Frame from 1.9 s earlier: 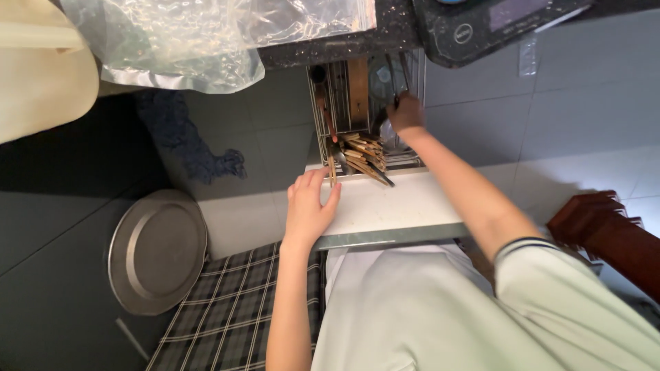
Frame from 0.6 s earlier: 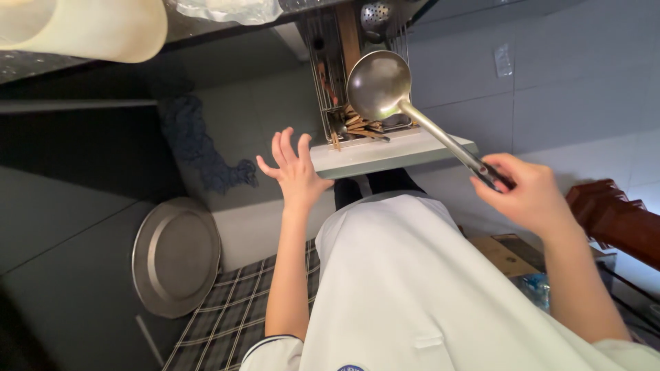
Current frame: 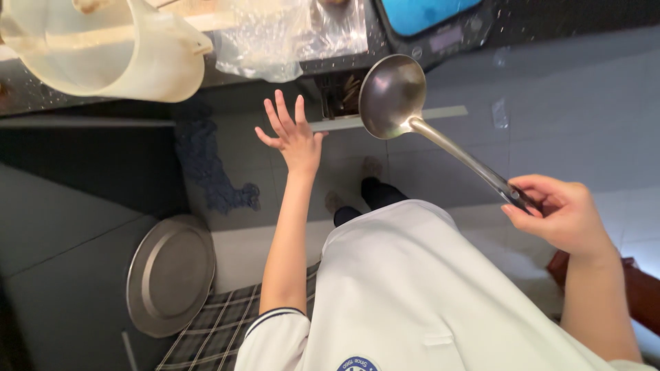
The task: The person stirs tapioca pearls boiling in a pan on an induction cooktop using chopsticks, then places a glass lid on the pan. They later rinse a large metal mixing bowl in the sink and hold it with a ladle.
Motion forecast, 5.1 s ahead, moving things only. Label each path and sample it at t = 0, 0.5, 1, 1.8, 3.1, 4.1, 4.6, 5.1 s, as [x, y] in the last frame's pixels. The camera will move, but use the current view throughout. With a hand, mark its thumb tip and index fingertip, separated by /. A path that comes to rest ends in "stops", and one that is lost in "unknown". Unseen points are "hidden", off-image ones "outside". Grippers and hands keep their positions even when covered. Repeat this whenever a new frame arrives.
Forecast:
steel ladle with black handle: [418, 124] [485, 41] [472, 19] [466, 10] outside stops
steel wire whisk: hidden hidden hidden outside outside outside outside [305, 24]
left hand: [328, 132]/[299, 100] [309, 90]/[306, 80] [330, 97]/[312, 85] [341, 19]/[303, 17] outside outside outside [241, 55]/[208, 45]
right hand: [507, 213]/[509, 189] [515, 155]/[528, 147] [528, 69]/[540, 61] [528, 30]/[542, 1] outside outside outside [310, 46]/[301, 30]

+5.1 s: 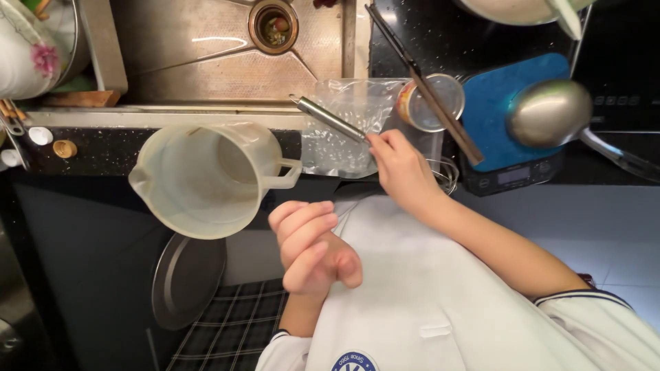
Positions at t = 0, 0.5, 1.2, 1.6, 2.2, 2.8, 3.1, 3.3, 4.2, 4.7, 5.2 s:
steel wire whisk: [376, 144] [387, 140] [391, 147] stops
red-handled kitchen scissors: [565, 14] [565, 14] outside outside [498, 94] [366, 193] [357, 180] [361, 173] [383, 144] stops
large steel mixing bowl: [516, 8] [516, 8] [516, 8] [516, 8] [516, 8] hidden hidden hidden outside [659, 8] [507, 16]
left hand: [344, 259]/[315, 251] [357, 211]/[329, 199] [434, 135]/[428, 115] [409, 134]/[393, 116] [354, 222]/[321, 214] [324, 276]/[304, 272] [354, 211]/[350, 197] [357, 199]/[356, 184] [489, 146]/[499, 117] [468, 202]/[480, 176] outside
right hand: [373, 155]/[368, 139] [382, 149]/[383, 129] [512, 17]/[552, 2] outside [488, 135]/[506, 123] [389, 208]/[398, 198] [386, 192]/[389, 173] [387, 186]/[392, 169] [566, 20]/[535, 22] outside [597, 71]/[558, 79]

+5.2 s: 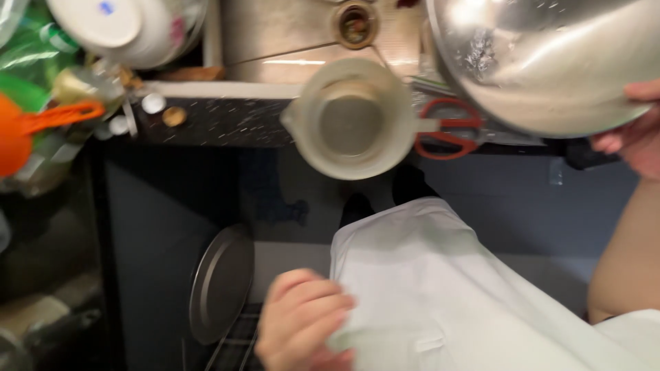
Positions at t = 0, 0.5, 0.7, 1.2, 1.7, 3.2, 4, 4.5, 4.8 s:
large steel mixing bowl: [547, 46] outside outside outside [321, 2] outside outside [316, 10] outside
left hand: [357, 336]/[341, 305] [234, 130]/[223, 114] outside outside [261, 36]/[262, 11] [364, 30]/outside [362, 55]/[367, 40] outside [356, 63]/[350, 63]
right hand: [631, 90]/[594, 98] [485, 26]/[470, 25] [451, 27]/[439, 25] [416, 40]/[413, 29] outside [384, 13]/outside outside [378, 17]/outside [402, 4]/outside

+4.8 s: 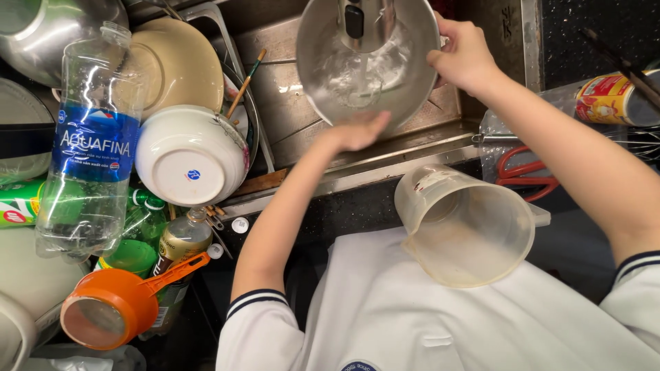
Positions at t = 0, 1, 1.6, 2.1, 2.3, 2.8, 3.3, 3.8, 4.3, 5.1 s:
large steel mixing bowl: [368, 60] [351, 75] [376, 62] [370, 55] [364, 57] [387, 73] [402, 65] [396, 53] [383, 53] [365, 66]
left hand: [390, 112]/[379, 105] [289, 103]/[307, 93] [301, 80]/[325, 72] [329, 103]/[330, 91] [324, 112]/[323, 102] outside [310, 58]/[279, 29] [312, 81]/[285, 62] [312, 84]/[323, 78] [297, 91]/[307, 80]
right hand: [429, 57]/[417, 20] [334, 109]/[310, 82] outside/[411, 12] [386, 120]/[387, 99] [417, 61]/[438, 14] [444, 85]/[437, 69] [453, 78]/[449, 64] [450, 69]/[446, 53] [438, 63]/[413, 48] [416, 62]/[412, 15]

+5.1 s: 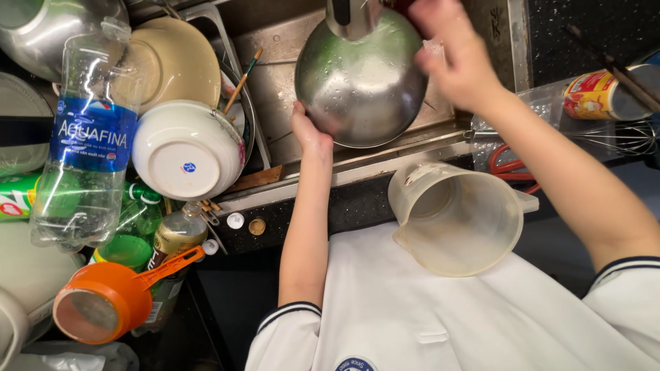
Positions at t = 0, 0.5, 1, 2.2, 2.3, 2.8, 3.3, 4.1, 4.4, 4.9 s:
large steel mixing bowl: [362, 78] [386, 62] [410, 60] [413, 51] [410, 50] [408, 51] [404, 41] [397, 32] [398, 35] [390, 34]
left hand: [296, 101]/[306, 92] [303, 79]/[317, 81] [299, 85]/[308, 84] [298, 89]/[308, 85] [300, 91]/[309, 87] [301, 91]/[307, 85] [302, 92]/[304, 87] [292, 103]/[294, 94] [292, 103]/[295, 95] [284, 104]/[288, 94]
right hand: [412, 71]/[408, 28] [458, 1]/[431, 19] [485, 3]/[464, 27] outside/[469, 10] outside/[463, 9] outside/[465, 5] outside outside outside outside

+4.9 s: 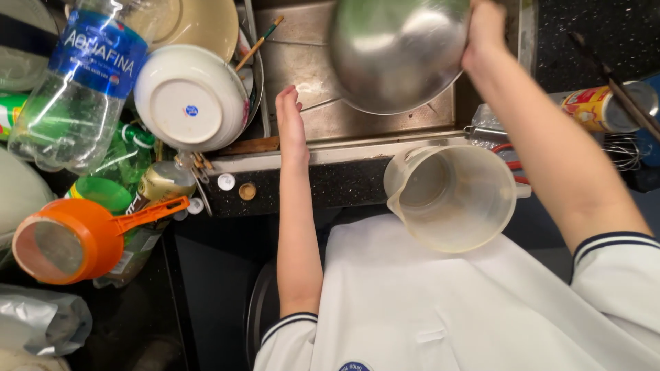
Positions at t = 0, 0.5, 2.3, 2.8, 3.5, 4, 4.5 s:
large steel mixing bowl: [400, 46] [403, 43] hidden [633, 27] [616, 31] stops
left hand: [291, 91]/[294, 83] [287, 91]/[291, 83] [659, 225]/outside [653, 142]/outside [402, 240]/[401, 262] [341, 108]/[329, 83] [364, 115]/[347, 88]

